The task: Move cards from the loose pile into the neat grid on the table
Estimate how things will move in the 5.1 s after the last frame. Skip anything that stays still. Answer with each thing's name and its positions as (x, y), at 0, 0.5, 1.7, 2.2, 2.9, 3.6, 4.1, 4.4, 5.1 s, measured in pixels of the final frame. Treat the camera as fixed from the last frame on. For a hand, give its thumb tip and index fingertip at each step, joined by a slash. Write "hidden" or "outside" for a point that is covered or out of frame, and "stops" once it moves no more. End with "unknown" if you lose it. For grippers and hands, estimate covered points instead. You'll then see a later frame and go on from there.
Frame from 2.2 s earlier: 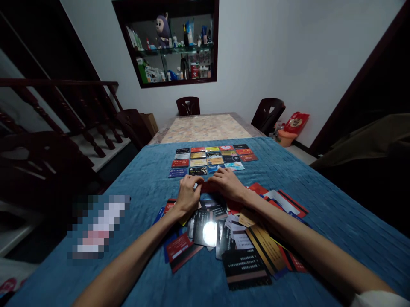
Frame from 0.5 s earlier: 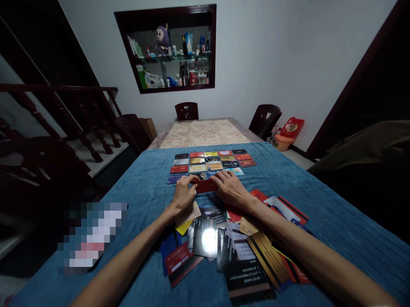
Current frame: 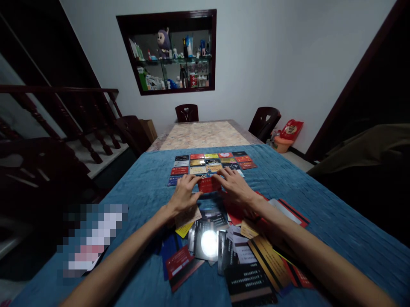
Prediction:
red card with white text: (208, 184) (207, 181) (197, 153) (196, 153) (197, 154) stops
left hand: (200, 192)/(203, 180) (199, 190)/(204, 178) (192, 159)/(193, 157) (192, 159)/(191, 157) (192, 159)/(193, 159) (192, 159)/(193, 159) (193, 156)/(195, 154) (193, 156)/(195, 158) (196, 181)/(198, 184)
right hand: (221, 188)/(212, 178) (216, 188)/(211, 177) (205, 158)/(203, 156) (202, 157)/(200, 155) (203, 158)/(201, 157) (205, 158)/(201, 157) (205, 156)/(202, 154) (206, 155)/(206, 156) (218, 178)/(219, 179)

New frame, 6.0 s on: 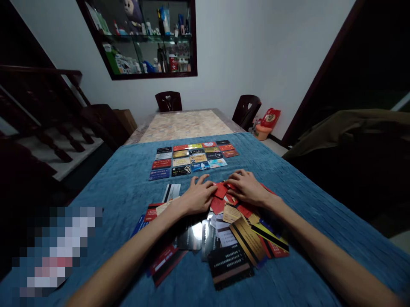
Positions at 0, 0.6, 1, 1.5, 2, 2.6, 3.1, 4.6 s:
red card with round gold emblem: (220, 190) (209, 195) (208, 195) (210, 188) (210, 187) (217, 191) (218, 188) (213, 187)
left hand: (213, 197)/(219, 192) (197, 199)/(207, 194) (199, 198)/(203, 199) (197, 189)/(206, 190) (197, 187)/(205, 189) (210, 187)/(214, 187) (210, 191)/(214, 194) (202, 189)/(207, 189)
right hand: (227, 191)/(223, 185) (214, 201)/(211, 192) (214, 202)/(209, 194) (219, 191)/(217, 190) (221, 188)/(218, 187) (221, 186)/(215, 185) (221, 190)/(217, 185) (223, 184)/(218, 183)

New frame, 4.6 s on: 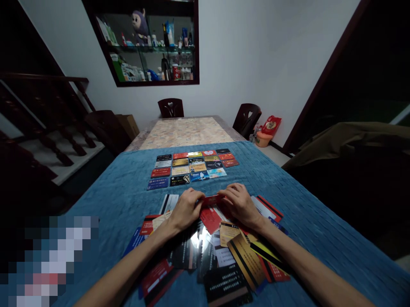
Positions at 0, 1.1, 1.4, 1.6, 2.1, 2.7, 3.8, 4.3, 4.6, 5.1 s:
red card with round gold emblem: (212, 200) (210, 197) (210, 197) (210, 197) (211, 197) (203, 199) (152, 198) stops
left hand: (200, 201)/(206, 201) (198, 197)/(204, 196) (198, 197)/(205, 196) (198, 197)/(205, 196) (199, 200)/(206, 192) (191, 207)/(198, 190) (145, 205)/(149, 192) (147, 205)/(153, 195) stops
right hand: (223, 197)/(217, 195) (222, 200)/(215, 190) (221, 200)/(215, 190) (221, 200)/(213, 189) (221, 200)/(214, 189) (214, 203)/(208, 192) (163, 203)/(162, 189) (164, 202)/(164, 192) stops

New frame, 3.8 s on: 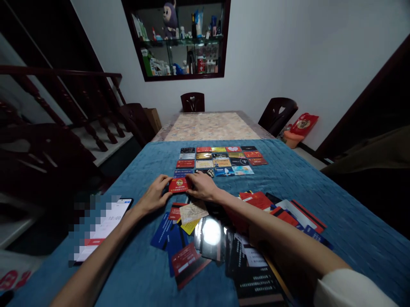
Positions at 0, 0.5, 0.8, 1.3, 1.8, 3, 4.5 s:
silver card with black stripe: (193, 193) (193, 193) (193, 193) (193, 193) (193, 193) (204, 195) (220, 211)
left hand: (171, 191)/(175, 180) (173, 192)/(178, 183) (173, 192)/(178, 184) (173, 190)/(177, 185) (174, 189)/(176, 185) (194, 198)/(197, 200) (211, 209)/(214, 207)
right hand: (188, 191)/(186, 178) (189, 191)/(188, 181) (187, 191)/(189, 182) (186, 190)/(190, 184) (190, 188)/(192, 182) (209, 189)/(209, 191) (215, 195)/(212, 197)

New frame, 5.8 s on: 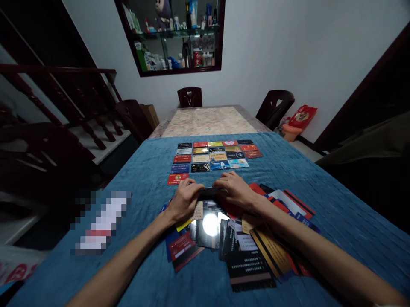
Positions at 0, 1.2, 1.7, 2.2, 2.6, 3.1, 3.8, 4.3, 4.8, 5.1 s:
silver card with black stripe: (210, 192) (205, 185) (207, 186) (205, 188) (197, 178) (182, 162) (177, 150) (180, 147) stops
left hand: (199, 192)/(205, 189) (193, 187)/(200, 180) (197, 192)/(201, 180) (196, 196)/(203, 182) (189, 187)/(194, 175) (174, 169)/(180, 161) (171, 156)/(174, 152) (175, 153)/(179, 150) (177, 154)/(181, 152) (177, 155)/(181, 153)
right hand: (220, 191)/(215, 191) (218, 184)/(210, 180) (216, 189)/(210, 180) (214, 196)/(210, 184) (208, 187)/(204, 174) (191, 171)/(188, 161) (183, 157)/(183, 151) (187, 153)/(186, 149) (189, 154)/(188, 153) (190, 154)/(189, 153)

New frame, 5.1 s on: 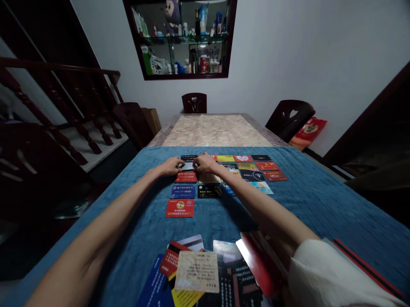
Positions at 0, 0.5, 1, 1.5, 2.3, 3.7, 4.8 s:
silver card with black stripe: (188, 165) (188, 166) (189, 166) (197, 173) stops
glossy red card: (256, 263) (256, 263) (256, 263) (256, 263) (258, 260) (243, 243) (238, 227)
left hand: (180, 170)/(185, 167) (181, 169)/(185, 166) (180, 168)/(185, 166) (188, 171)/(191, 171) (248, 244)/(246, 242) (253, 268)/(241, 256) (233, 234)/(237, 241)
right hand: (196, 170)/(194, 168) (198, 169)/(195, 167) (196, 169)/(195, 167) (208, 172)/(205, 172) (255, 228)/(241, 225) (255, 247)/(241, 236) (249, 220)/(242, 222)

